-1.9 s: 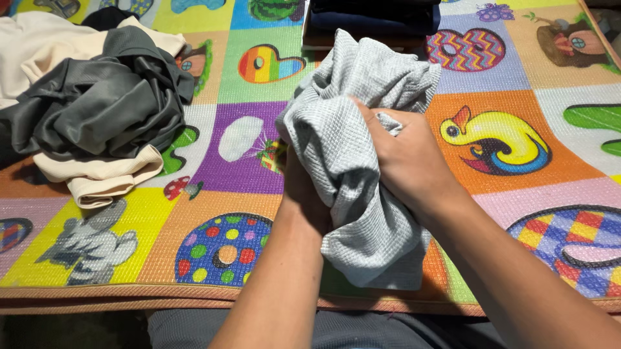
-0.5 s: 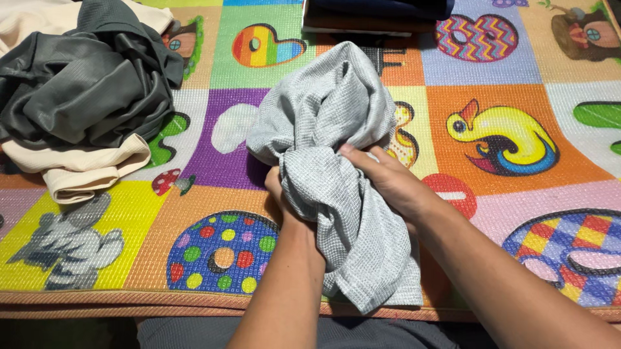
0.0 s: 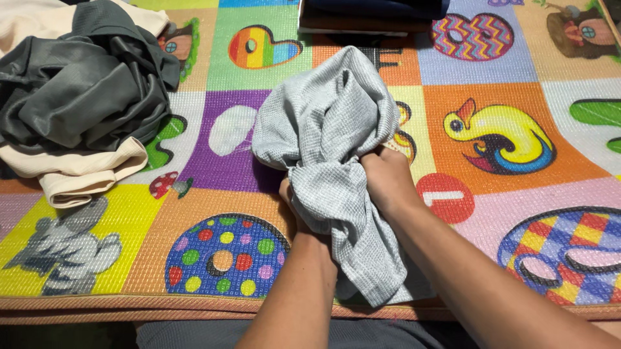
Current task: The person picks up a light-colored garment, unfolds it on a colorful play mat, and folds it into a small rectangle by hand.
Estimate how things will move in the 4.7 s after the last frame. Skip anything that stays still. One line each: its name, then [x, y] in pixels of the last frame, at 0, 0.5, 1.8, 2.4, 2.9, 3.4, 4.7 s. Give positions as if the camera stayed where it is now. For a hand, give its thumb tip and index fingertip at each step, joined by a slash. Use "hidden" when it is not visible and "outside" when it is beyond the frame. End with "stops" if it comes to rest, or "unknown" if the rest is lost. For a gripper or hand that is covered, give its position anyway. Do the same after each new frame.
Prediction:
light gray textured garment: [335, 170] [339, 185] [339, 165] [328, 191] [314, 190] [338, 167] [325, 142]
left hand: [304, 159]/[321, 155] [287, 126]/[301, 133] [210, 130]/[227, 113] [313, 185]/[323, 179] [266, 147]/[266, 142] [305, 118]/[318, 116] [188, 104]/[213, 89]
right hand: [361, 153]/[348, 155] [403, 120]/[357, 146] [443, 118]/[423, 116] [393, 111]/[369, 123] [372, 171]/[358, 163] [388, 100]/[360, 120] [458, 139]/[451, 147]

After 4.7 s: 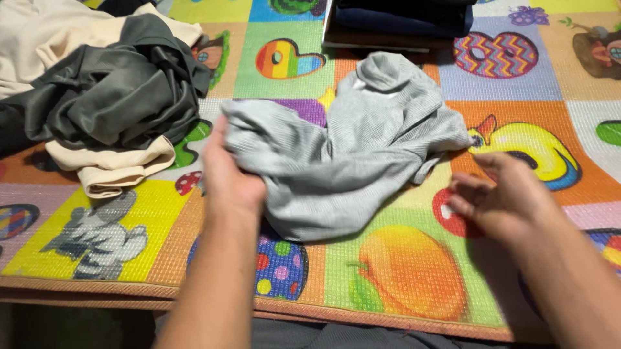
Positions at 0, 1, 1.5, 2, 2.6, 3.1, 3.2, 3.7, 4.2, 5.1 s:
light gray textured garment: [347, 153] [417, 173] [428, 180] [418, 206] [429, 215] [411, 193] [415, 195] [426, 194] [416, 193] [403, 192]
left hand: [221, 113]/[245, 100] [365, 167]/[362, 180] [400, 155]/[392, 194] [395, 171]/[392, 196] [391, 158]/[390, 165] [314, 137]/[305, 124] [343, 179]/[299, 108] [430, 200]/[420, 186] [391, 138]/[403, 152] [340, 119]/[371, 129]
right hand: [481, 156]/[473, 163] [498, 138]/[491, 133] [375, 221]/[395, 223] [458, 172]/[445, 173] [418, 208]/[411, 164] [484, 190]/[471, 175] [479, 188]/[461, 178] [455, 191]/[435, 187] [462, 198]/[467, 198] [515, 148]/[499, 157]

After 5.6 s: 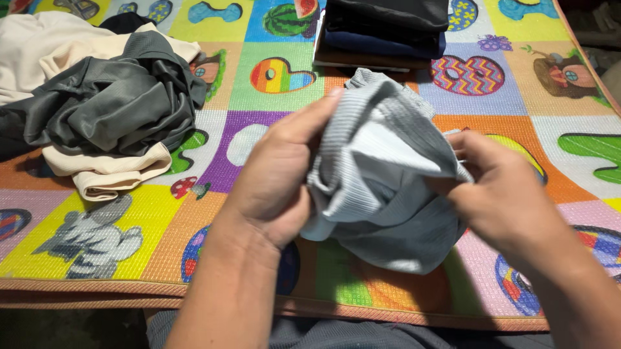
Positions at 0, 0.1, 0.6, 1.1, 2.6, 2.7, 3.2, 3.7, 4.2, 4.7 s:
light gray textured garment: [385, 173] [381, 172] [390, 185] [404, 190] [412, 195] [410, 195] [390, 209] [388, 198] [395, 205] [383, 211]
left hand: [331, 92]/[364, 97] [318, 90]/[352, 98] [371, 158]/[374, 174] [397, 219]/[391, 199] [390, 224]/[385, 208] [338, 197]/[339, 194] [411, 123]/[431, 148] [316, 146]/[341, 131] [374, 211]/[378, 198] [355, 137]/[377, 134]
right hand: [441, 192]/[424, 159] [437, 181]/[424, 161] [438, 182]/[423, 179] [451, 148]/[417, 168] [465, 132]/[427, 154] [497, 123]/[455, 151] [420, 179]/[405, 155] [506, 92]/[485, 117] [479, 135]/[437, 143] [416, 166]/[401, 125]

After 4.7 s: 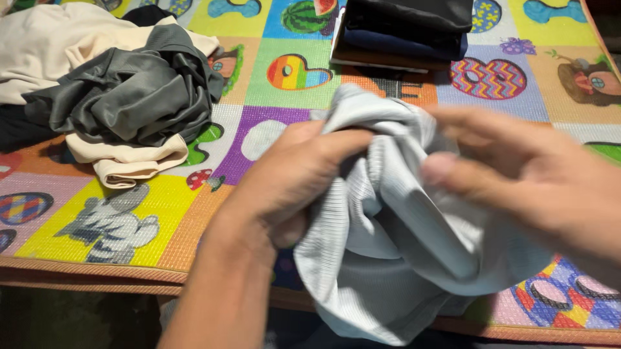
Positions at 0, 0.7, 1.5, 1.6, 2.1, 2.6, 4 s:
light gray textured garment: [398, 213] [419, 205] [401, 193] [401, 197] [418, 204] [430, 165] [459, 156]
left hand: [374, 139]/[395, 136] [344, 139]/[366, 143] [345, 120]/[370, 121] [389, 124]/[410, 131] [359, 150]/[377, 156] [392, 130]/[405, 124] [507, 167]/[510, 149]
right hand: [433, 170]/[419, 129] [474, 162]/[459, 128] [434, 170]/[429, 132] [406, 183]/[387, 163] [488, 148]/[519, 114] [399, 178]/[402, 148] [366, 155]/[357, 142]

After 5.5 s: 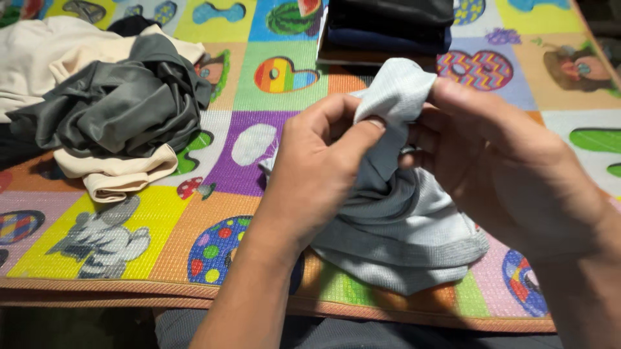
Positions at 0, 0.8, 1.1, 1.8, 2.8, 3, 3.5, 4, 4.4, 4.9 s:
light gray textured garment: [393, 199] [345, 184] [371, 197] [358, 194] [346, 180] [365, 174] [359, 190] [361, 189] [352, 185] [328, 133]
left hand: [381, 127]/[387, 122] [248, 128]/[244, 119] [318, 137]/[326, 126] [350, 122]/[339, 110] [303, 89]/[335, 88] [277, 81]/[299, 71] [320, 117]/[323, 137] [352, 147]/[314, 115] [350, 156]/[340, 161] [286, 123]/[295, 133]
right hand: [456, 89]/[393, 96] [379, 132]/[390, 133] [362, 147]/[372, 134] [362, 159]/[348, 126] [368, 188]/[369, 164] [430, 168]/[406, 146] [398, 177]/[380, 158] [397, 209]/[376, 192] [394, 194]/[413, 157] [393, 109]/[380, 86]

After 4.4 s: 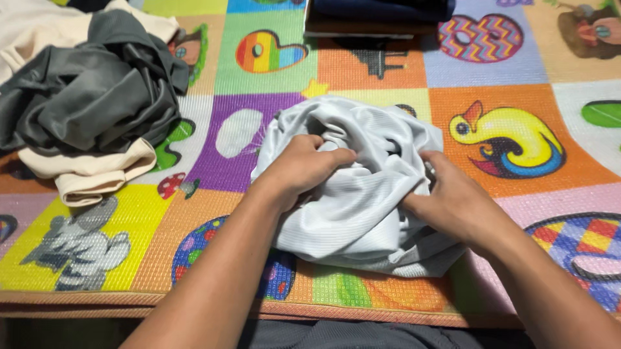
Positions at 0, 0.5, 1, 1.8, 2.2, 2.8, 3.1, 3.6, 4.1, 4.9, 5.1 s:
light gray textured garment: [354, 186] [328, 133] [327, 149] [312, 144] [318, 150] [342, 144] [341, 148] [327, 148] [339, 158] [325, 156] [321, 156]
left hand: [351, 156]/[341, 159] [281, 123]/[292, 132] [285, 112]/[323, 114] [223, 99]/[288, 83] [310, 91]/[325, 98] [392, 179]/[398, 191] [390, 181]/[396, 169] [380, 168]/[384, 147] [374, 164]/[394, 158] [255, 111]/[271, 102] [252, 98]/[278, 91]
right hand: [399, 197]/[420, 155] [401, 105]/[386, 80] [431, 199]/[402, 176] [377, 152]/[369, 148] [361, 194]/[337, 185] [394, 111]/[377, 109] [401, 103]/[379, 105] [372, 157]/[366, 135] [362, 159]/[345, 145] [437, 127]/[431, 127] [452, 119]/[444, 123]

